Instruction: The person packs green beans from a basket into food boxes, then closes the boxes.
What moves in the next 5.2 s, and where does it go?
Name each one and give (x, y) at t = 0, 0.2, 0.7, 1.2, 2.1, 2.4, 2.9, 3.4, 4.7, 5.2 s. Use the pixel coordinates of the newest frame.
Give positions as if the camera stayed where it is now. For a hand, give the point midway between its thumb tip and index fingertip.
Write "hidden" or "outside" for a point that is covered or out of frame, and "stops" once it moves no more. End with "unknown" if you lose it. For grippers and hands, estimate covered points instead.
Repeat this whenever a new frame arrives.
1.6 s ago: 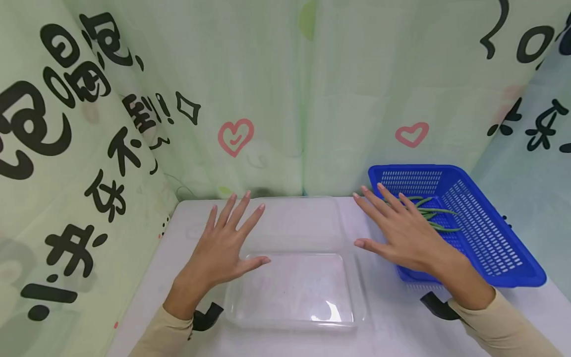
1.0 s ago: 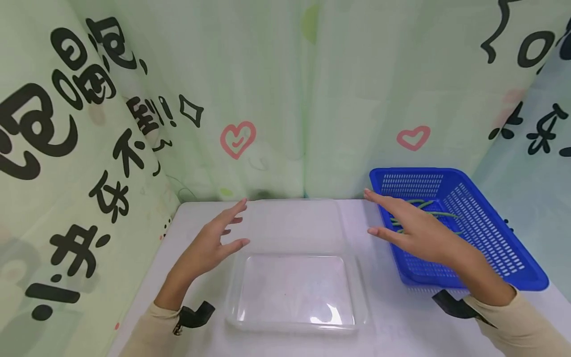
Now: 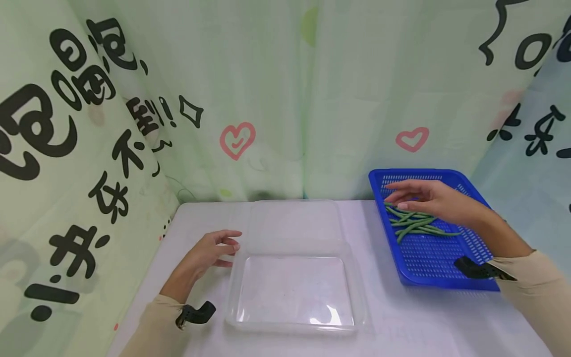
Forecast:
green bean: (414, 221) (414, 221) (414, 221) (414, 221) (414, 221) (415, 221) (414, 221) (415, 216) (407, 205) (389, 211)
right hand: (399, 198) (401, 199) (410, 200) (417, 216) (421, 221) (420, 221) (428, 222) (429, 216) (413, 206) (399, 212)

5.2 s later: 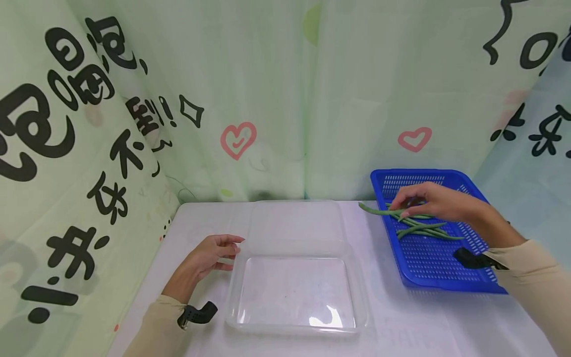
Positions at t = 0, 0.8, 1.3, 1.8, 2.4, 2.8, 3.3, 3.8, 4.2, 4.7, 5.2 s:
green bean: (392, 212) (366, 227) (349, 235) (331, 244) (314, 253) (308, 276) stops
right hand: (401, 213) (377, 229) (361, 236) (343, 245) (325, 253) (321, 249) (350, 230) (379, 220) (401, 217) (417, 220) (422, 221)

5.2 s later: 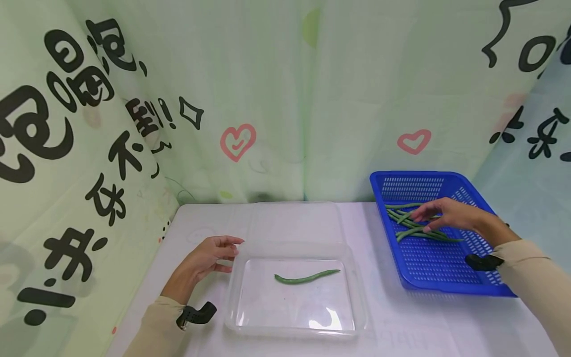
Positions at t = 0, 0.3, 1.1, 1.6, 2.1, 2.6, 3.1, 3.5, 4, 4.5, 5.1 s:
green bean: (423, 230) (423, 230) (423, 230) (423, 226) (423, 222) (424, 216) (428, 209) (423, 206) (404, 208) (385, 214) (357, 228)
right hand: (422, 223) (423, 224) (427, 229) (429, 226) (432, 224) (434, 219) (439, 213) (434, 210) (414, 210) (397, 216) (372, 230)

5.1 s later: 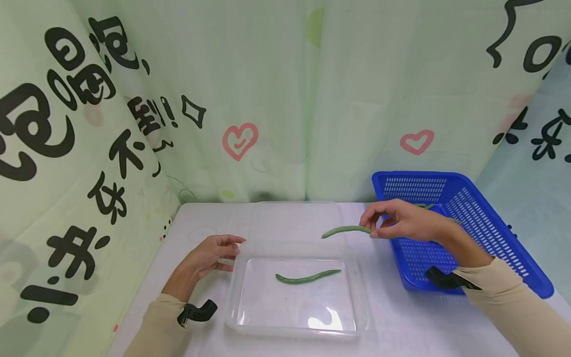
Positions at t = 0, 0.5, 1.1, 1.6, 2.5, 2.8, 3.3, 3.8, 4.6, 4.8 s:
green bean: (359, 228) (338, 243) (315, 272) (306, 309) stops
right hand: (374, 231) (354, 246) (333, 271) (332, 278) (366, 245) (380, 230) (402, 212) (415, 206) (424, 216) (425, 221)

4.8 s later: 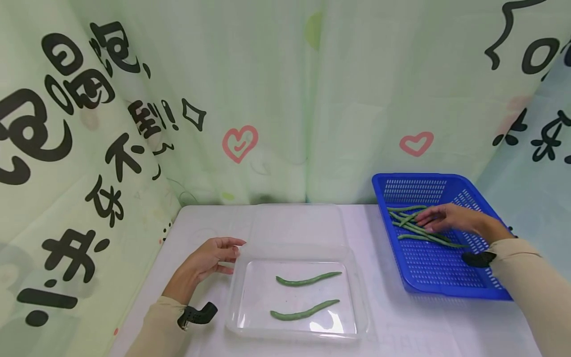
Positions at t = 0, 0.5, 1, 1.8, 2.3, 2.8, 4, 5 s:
green bean: (421, 229) (421, 229) (419, 222) (422, 209) (409, 207) (389, 214) (332, 253) (313, 292)
right hand: (426, 223) (426, 230) (428, 226) (425, 209) (412, 210) (393, 216) (347, 255) (362, 233)

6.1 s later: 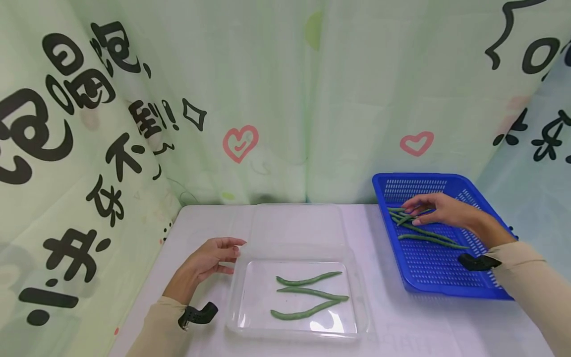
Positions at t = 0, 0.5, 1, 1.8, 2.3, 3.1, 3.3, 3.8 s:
green bean: (425, 232) (425, 232) (426, 233) (422, 225) (422, 219) (417, 214) (412, 214) (398, 218)
right hand: (412, 215) (424, 224) (429, 231) (428, 226) (428, 220) (423, 215) (419, 215) (403, 218)

